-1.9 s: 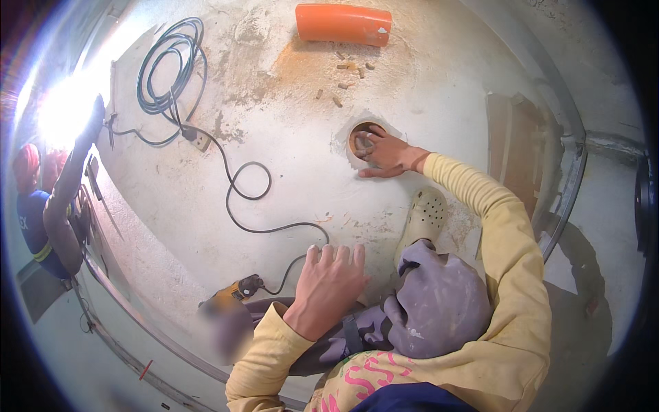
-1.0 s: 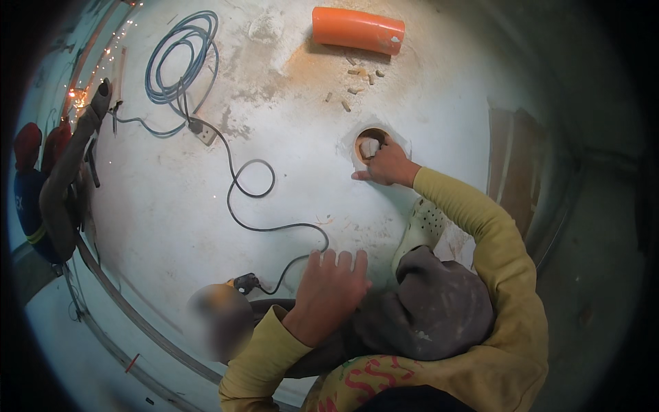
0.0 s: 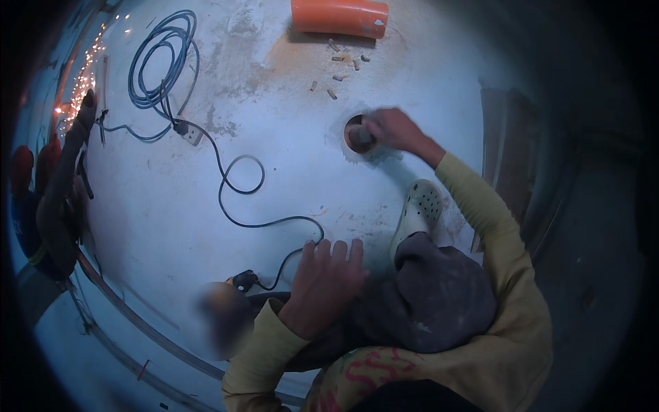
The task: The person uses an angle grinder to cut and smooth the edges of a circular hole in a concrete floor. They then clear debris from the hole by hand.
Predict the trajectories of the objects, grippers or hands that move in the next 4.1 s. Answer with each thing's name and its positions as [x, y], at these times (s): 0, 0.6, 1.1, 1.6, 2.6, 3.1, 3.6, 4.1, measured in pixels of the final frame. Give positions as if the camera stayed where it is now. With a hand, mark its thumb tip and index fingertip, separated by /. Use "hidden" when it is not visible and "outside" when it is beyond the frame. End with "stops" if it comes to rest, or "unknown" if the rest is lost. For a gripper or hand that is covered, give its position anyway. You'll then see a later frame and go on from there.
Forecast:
right hand: [365, 125]/[368, 120] [354, 145]/[356, 144] [354, 139]/[350, 137] [372, 94]/[370, 82] [363, 142]/[358, 140] [365, 136]/[363, 131] [356, 139]/[358, 136] [355, 139]/[352, 136]

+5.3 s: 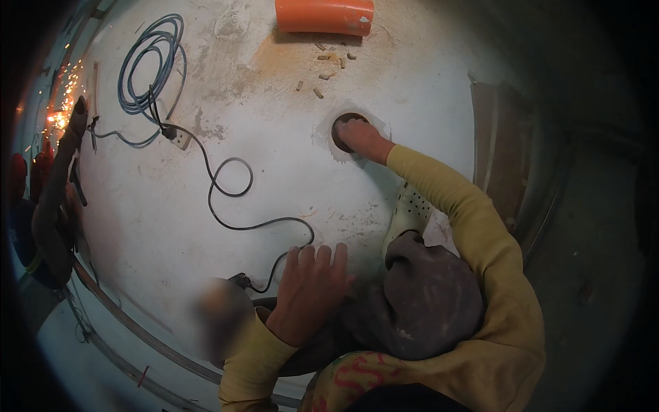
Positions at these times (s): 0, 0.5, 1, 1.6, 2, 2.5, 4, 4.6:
left hand: [348, 279]/[338, 250] [350, 277]/[340, 254] [350, 280]/[340, 250] [351, 277]/[342, 248] [355, 278]/[347, 248] [361, 284]/[351, 265] [361, 302]/[357, 281] [359, 295]/[354, 276]
right hand: [348, 136]/[346, 129] [348, 138]/[346, 127] [352, 136]/[348, 127] [322, 136]/[338, 102] [331, 168]/[320, 131] [367, 127]/[370, 99] [366, 155]/[385, 126] [334, 139]/[342, 104]

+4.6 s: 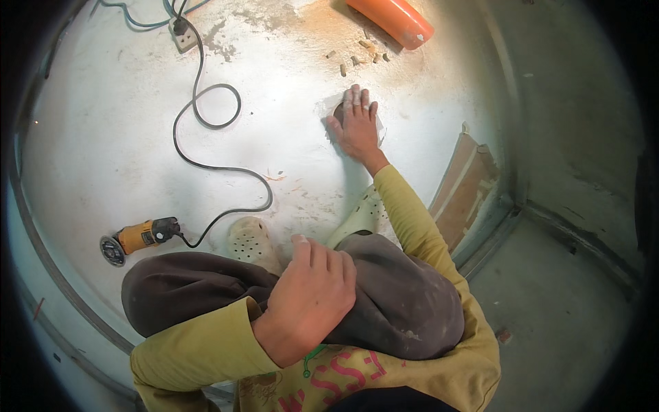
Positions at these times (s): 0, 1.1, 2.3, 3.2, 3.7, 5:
yellow angle grinder: [138, 237] [138, 237] [140, 227] [284, 91] [337, 108] [293, 105]
left hand: [328, 278]/[328, 256] [325, 288]/[326, 275] [139, 211]/[148, 218] [309, 115]/[301, 96] [360, 130]/[355, 120] [324, 108]/[311, 102]
right hand: [328, 119]/[351, 92] [325, 174]/[321, 160] [309, 178]/[302, 166] [278, 195]/[269, 145] [328, 192]/[358, 140] [325, 190]/[326, 155]

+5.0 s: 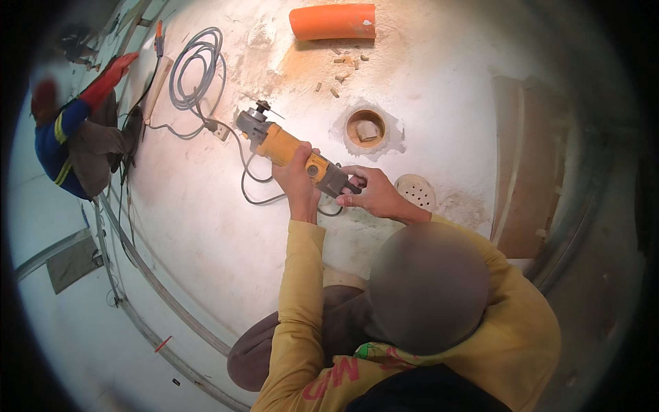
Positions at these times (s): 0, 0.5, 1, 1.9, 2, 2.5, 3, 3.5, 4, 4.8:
yellow angle grinder: [288, 151] [316, 144] [306, 145] [305, 146] [304, 147] [312, 141] [308, 145] [311, 146] [316, 139] [300, 144]
left hand: [304, 144]/[297, 143] [332, 142]/[320, 140] [318, 140]/[309, 139] [318, 141]/[310, 141] [317, 141]/[308, 142] [325, 138]/[310, 136] [318, 140]/[310, 140] [322, 140]/[311, 140] [327, 137]/[313, 135] [308, 141]/[308, 139]
right hand: [337, 204]/[342, 173] [342, 208]/[351, 151] [349, 193]/[346, 168] [352, 194]/[348, 166] [351, 194]/[347, 167] [350, 198]/[347, 172] [354, 191]/[347, 169] [348, 199]/[347, 172] [354, 192]/[350, 169] [354, 182]/[348, 166]

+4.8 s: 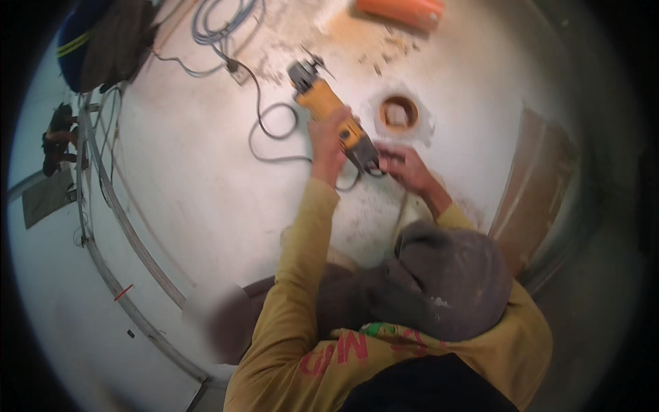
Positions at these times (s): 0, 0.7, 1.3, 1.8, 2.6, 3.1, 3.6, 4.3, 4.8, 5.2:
yellow angle grinder: [327, 110] [289, 115] [217, 181] [222, 177] [219, 176] [226, 181] [202, 178] [190, 190] [216, 187] [360, 154]
black power plug with cord: [233, 65] [233, 65] [234, 64] [207, 50] [303, 74] [253, 138] [220, 166] [206, 171] [239, 177] [300, 166]
left hand: [345, 109]/[343, 107] [303, 115]/[308, 109] [222, 180]/[221, 167] [225, 182]/[225, 162] [224, 195]/[224, 153] [231, 193]/[232, 158] [201, 190]/[207, 160] [180, 195]/[196, 173] [224, 197]/[226, 165] [331, 170]/[304, 136]
right hand: [378, 163]/[372, 146] [360, 134]/[358, 132] [242, 62]/[245, 59] [220, 46]/[225, 40] [315, 75]/[315, 79] [268, 146]/[270, 141] [364, 169]/[362, 158] [382, 177]/[380, 167] [279, 227]/[286, 174] [347, 212]/[355, 169]

